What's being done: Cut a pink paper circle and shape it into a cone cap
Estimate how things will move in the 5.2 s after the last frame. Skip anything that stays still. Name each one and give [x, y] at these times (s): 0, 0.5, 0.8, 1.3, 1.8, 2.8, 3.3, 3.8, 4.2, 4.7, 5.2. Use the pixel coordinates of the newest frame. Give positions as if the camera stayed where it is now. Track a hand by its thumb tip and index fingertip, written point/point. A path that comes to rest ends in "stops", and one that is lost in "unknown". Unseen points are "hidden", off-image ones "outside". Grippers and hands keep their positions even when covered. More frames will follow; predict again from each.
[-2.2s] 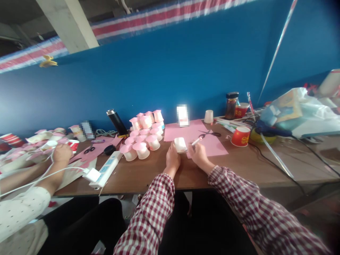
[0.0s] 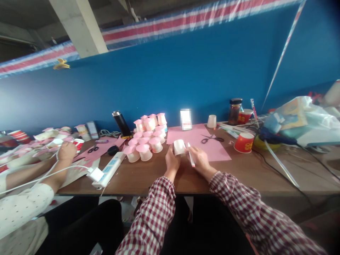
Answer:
white marker pen: [191, 155] [196, 149] [197, 149] [196, 148] [195, 148] [196, 147] stops

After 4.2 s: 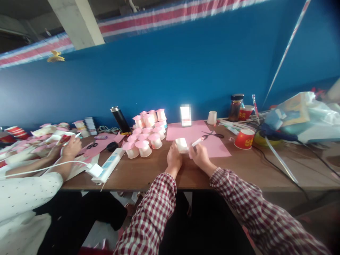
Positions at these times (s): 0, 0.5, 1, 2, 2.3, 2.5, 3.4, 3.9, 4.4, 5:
white marker pen: [197, 142] [197, 142] [197, 141] [198, 141] [198, 141] [197, 141] [198, 142] [190, 150] stops
right hand: [190, 146]/[190, 150] [190, 145]/[191, 151] [191, 145]/[191, 150] [192, 145]/[191, 149] [192, 144]/[191, 149] [191, 145]/[191, 149] [195, 142]/[193, 140] [186, 151]/[184, 143] [183, 151]/[183, 142] [183, 150]/[183, 142]

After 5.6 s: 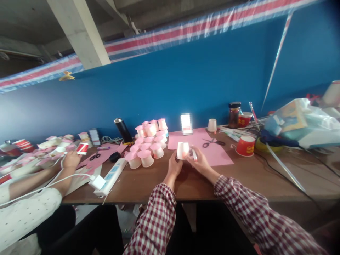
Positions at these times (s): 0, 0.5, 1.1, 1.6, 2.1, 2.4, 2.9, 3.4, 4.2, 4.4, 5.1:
left hand: [185, 157]/[183, 150] [187, 157]/[182, 148] [187, 155]/[180, 147] [186, 156]/[175, 147] [187, 157]/[178, 147] [185, 155]/[180, 146] [180, 153]/[176, 147] [182, 154]/[183, 148] stops

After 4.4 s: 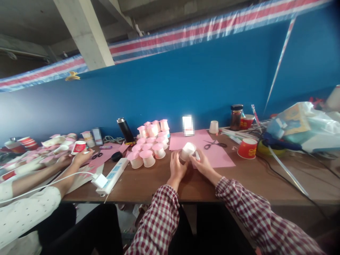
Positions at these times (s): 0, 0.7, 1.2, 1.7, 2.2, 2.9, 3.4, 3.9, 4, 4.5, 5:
white paper cup: [188, 152] [189, 150] [184, 150] [182, 150] [181, 149] [182, 150] stops

